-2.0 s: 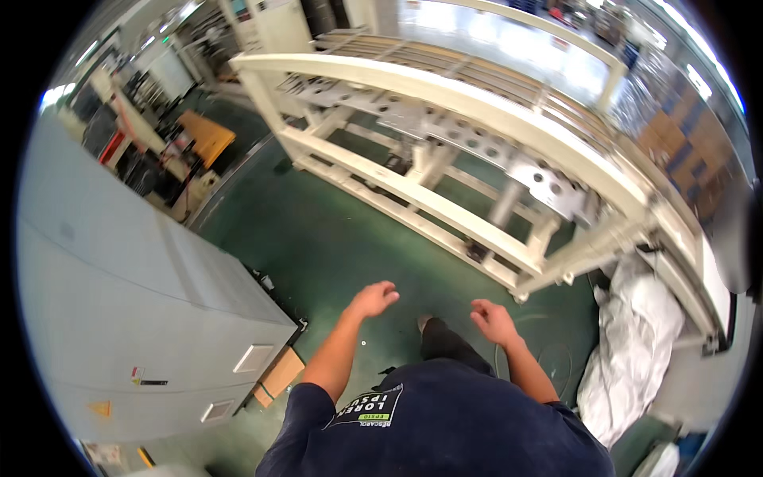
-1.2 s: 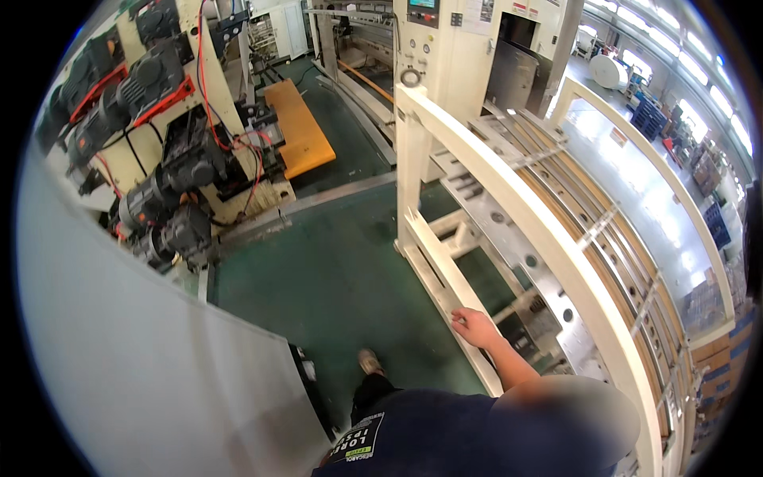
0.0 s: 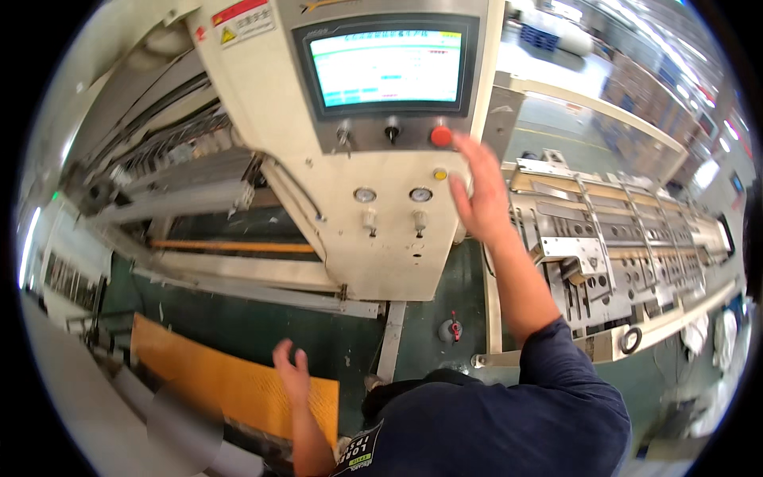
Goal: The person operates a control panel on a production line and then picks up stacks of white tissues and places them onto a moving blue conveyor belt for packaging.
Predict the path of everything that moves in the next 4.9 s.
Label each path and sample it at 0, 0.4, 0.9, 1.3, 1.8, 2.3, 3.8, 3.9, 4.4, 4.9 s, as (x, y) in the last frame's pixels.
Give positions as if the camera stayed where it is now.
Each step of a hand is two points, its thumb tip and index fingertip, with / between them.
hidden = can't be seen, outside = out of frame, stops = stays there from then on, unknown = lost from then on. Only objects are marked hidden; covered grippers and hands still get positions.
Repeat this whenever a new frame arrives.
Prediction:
black rotary selector knob: (392, 132) (392, 132) (392, 132) (376, 65) (372, 52) (372, 45) (418, 80) (418, 79) (414, 76) (412, 79)
left hand: (299, 353)/(288, 343) (205, 115)/(205, 102) (188, 95)/(193, 88) (188, 100)/(194, 93) (197, 88)/(200, 89) (199, 87)/(201, 88) (205, 105)/(206, 86) stops
right hand: (456, 175)/(459, 140) outside (385, 15)/outside (361, 56)/(361, 20) (365, 61)/(369, 23) (365, 61)/(369, 23) (392, 33)/(395, 33) (394, 32)/(397, 31) (381, 39)/(395, 27) (382, 42)/(400, 29)

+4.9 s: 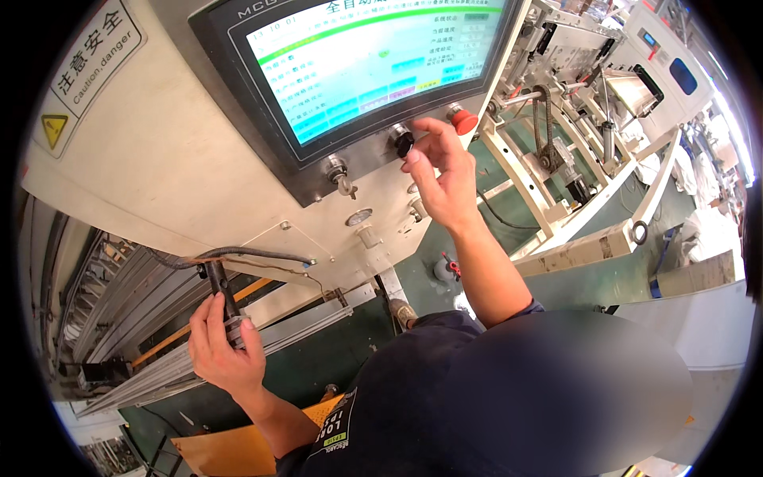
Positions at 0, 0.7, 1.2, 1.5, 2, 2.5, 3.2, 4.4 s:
black rotary selector knob: (404, 143) (395, 136) (396, 135) (401, 139) (396, 143) (393, 135) (400, 126) (396, 135)
left hand: (244, 318)/(219, 295) (240, 313)/(210, 291) (238, 308)/(211, 285) (237, 306)/(211, 287) (229, 309)/(211, 289) (229, 313)/(211, 291) (242, 308)/(220, 285) (235, 315)/(215, 292)
right hand: (410, 153)/(417, 126) (396, 160)/(401, 126) (396, 160)/(404, 125) (399, 161)/(406, 126) (393, 167)/(399, 131) (399, 149)/(410, 126) (398, 140)/(407, 129) (397, 144)/(404, 129)

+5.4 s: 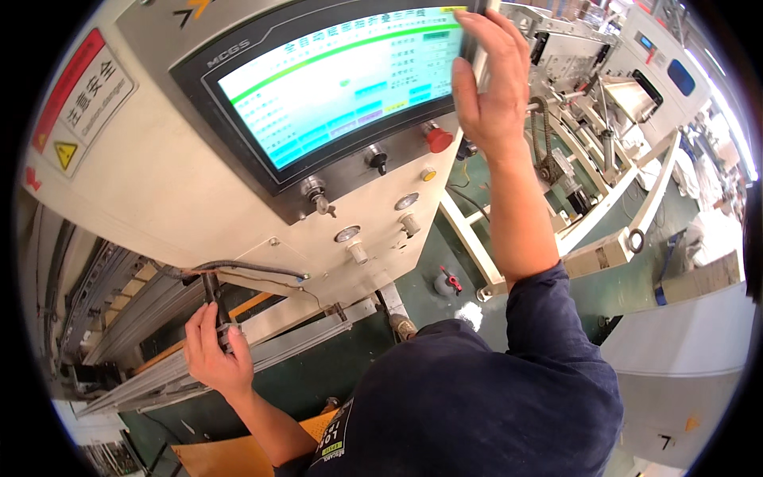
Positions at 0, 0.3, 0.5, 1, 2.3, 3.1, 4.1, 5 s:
left hand: (230, 328)/(212, 306) (232, 327)/(214, 306) (235, 324)/(216, 303) (235, 321)/(216, 306) (234, 314)/(218, 301) stops
right hand: (465, 57)/(468, 16) (494, 45)/(492, 1) (495, 18)/outside outside outside outside stops

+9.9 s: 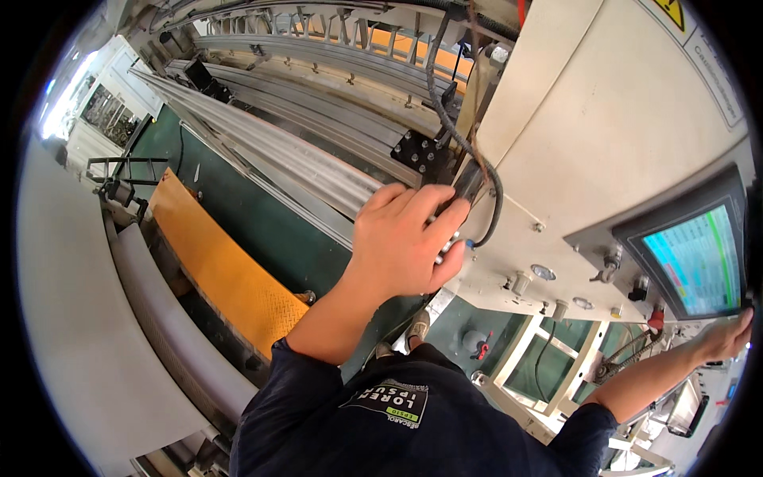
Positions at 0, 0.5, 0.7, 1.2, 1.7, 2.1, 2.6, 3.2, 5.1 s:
left hand: (451, 239)/(463, 205) (467, 264)/(474, 227) (394, 236)/(392, 194) (236, 98)/(251, 92) (230, 111)/(237, 96) (207, 108)/(223, 100) (201, 114)/(222, 103) (200, 107)/(218, 93) (198, 106)/(216, 91)

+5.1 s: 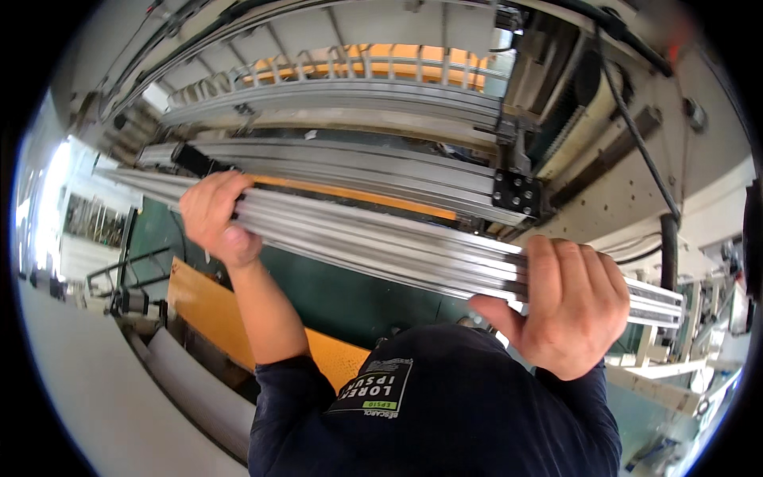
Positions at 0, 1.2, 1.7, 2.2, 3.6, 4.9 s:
left hand: (237, 225)/(244, 180) (234, 222)/(242, 175) (231, 228)/(245, 176) (236, 221)/(249, 173) (244, 222)/(255, 171) (480, 286)/(480, 278)
right hand: (472, 299)/(543, 243) (483, 293)/(547, 241) (470, 302)/(547, 242) (470, 298)/(548, 240) (482, 289)/(550, 235) (522, 362)/(525, 360)

